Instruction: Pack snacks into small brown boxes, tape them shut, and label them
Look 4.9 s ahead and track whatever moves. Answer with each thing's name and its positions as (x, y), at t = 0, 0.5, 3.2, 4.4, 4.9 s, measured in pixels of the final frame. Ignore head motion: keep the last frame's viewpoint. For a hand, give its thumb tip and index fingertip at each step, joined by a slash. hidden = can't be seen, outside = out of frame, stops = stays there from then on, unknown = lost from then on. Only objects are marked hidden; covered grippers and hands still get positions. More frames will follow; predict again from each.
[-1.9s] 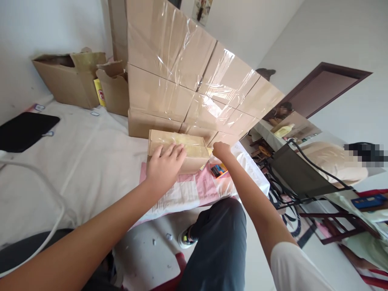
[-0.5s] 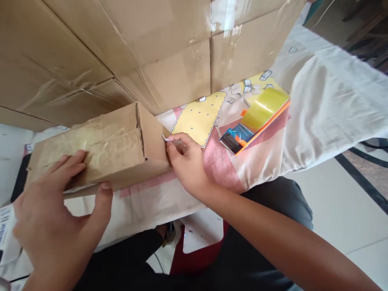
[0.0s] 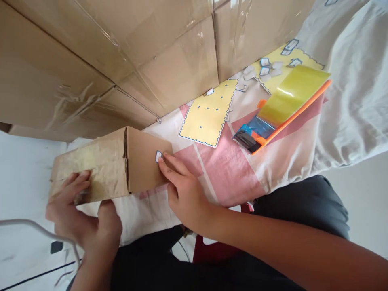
taped small brown cardboard box: (112, 166) (116, 165) hidden outside outside
left hand: (109, 194)/(94, 175) (107, 196)/(90, 184) (177, 221)/(183, 212) (195, 241)/(201, 230) (185, 255)/(184, 238)

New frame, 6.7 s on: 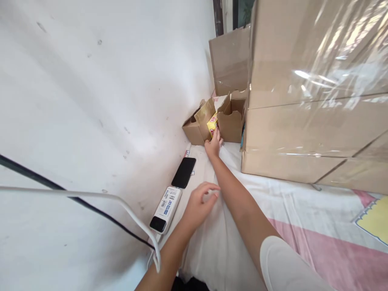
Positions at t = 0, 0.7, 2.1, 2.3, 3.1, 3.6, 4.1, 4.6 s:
small brown cardboard box with flaps: (197, 128) (200, 122) hidden (180, 155) outside outside outside outside
yellow snack box: (213, 124) (212, 125) (196, 132) (214, 174) outside (367, 287) (367, 285) hidden
left hand: (215, 193)/(219, 191) (197, 126)/(192, 128) unknown
right hand: (209, 141)/(216, 128) (209, 137)/(215, 126) (199, 162)/(195, 134) (257, 238)/(242, 190) unknown

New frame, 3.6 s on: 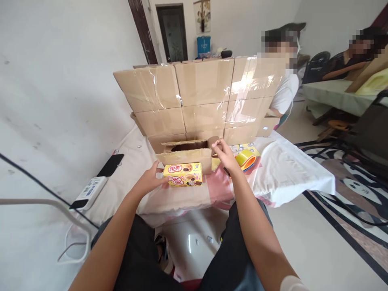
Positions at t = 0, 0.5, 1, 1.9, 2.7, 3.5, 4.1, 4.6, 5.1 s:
small brown cardboard box with flaps: (188, 155) (187, 153) (194, 156) (186, 168) (188, 166) (186, 163) (185, 165) (182, 164) (180, 166)
yellow snack box: (183, 174) (184, 173) (192, 180) (172, 146) (191, 155) (188, 158) (187, 161) (181, 161) (177, 166)
left hand: (170, 178)/(164, 164) (179, 171)/(165, 161) (179, 184)/(168, 164) (160, 159)/(147, 146) (178, 162)/(176, 147) (175, 164)/(175, 155) (171, 167)/(180, 160) (162, 164)/(171, 156) (157, 167)/(165, 164)
right hand: (212, 145)/(215, 146) (209, 152)/(214, 147) (219, 154)/(218, 146) (211, 157)/(206, 152) (212, 159)/(208, 153) (209, 157)/(206, 150) (208, 158)/(205, 152) (207, 159)/(204, 153) (208, 162)/(204, 156)

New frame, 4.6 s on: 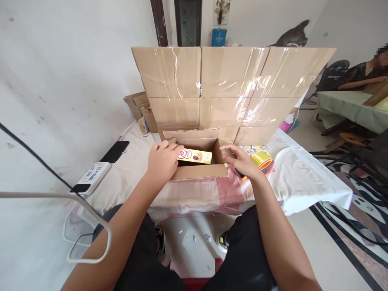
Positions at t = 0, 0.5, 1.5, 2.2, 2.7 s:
yellow snack box: (194, 156) (189, 161) (192, 156) (190, 154) (189, 149)
left hand: (174, 156)/(183, 150) (169, 160)/(177, 158) (173, 158)/(178, 153) (179, 158)/(181, 146) (179, 157)/(178, 141)
right hand: (223, 157)/(220, 150) (225, 160)/(220, 153) (224, 160)/(219, 152) (221, 154)/(224, 138) (216, 146)/(217, 131)

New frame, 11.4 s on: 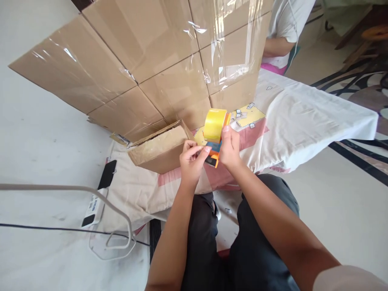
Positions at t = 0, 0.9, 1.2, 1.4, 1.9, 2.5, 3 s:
orange tape dispenser with yellowish tape roll: hidden (220, 142) (215, 142) (211, 141) (212, 142) (214, 141) (219, 141)
left hand: (210, 146)/(210, 149) (221, 173)/(223, 182) (218, 174)/(219, 185) (214, 174)/(216, 184) (214, 174)/(217, 181) (210, 172)/(214, 174) (215, 173)/(219, 176)

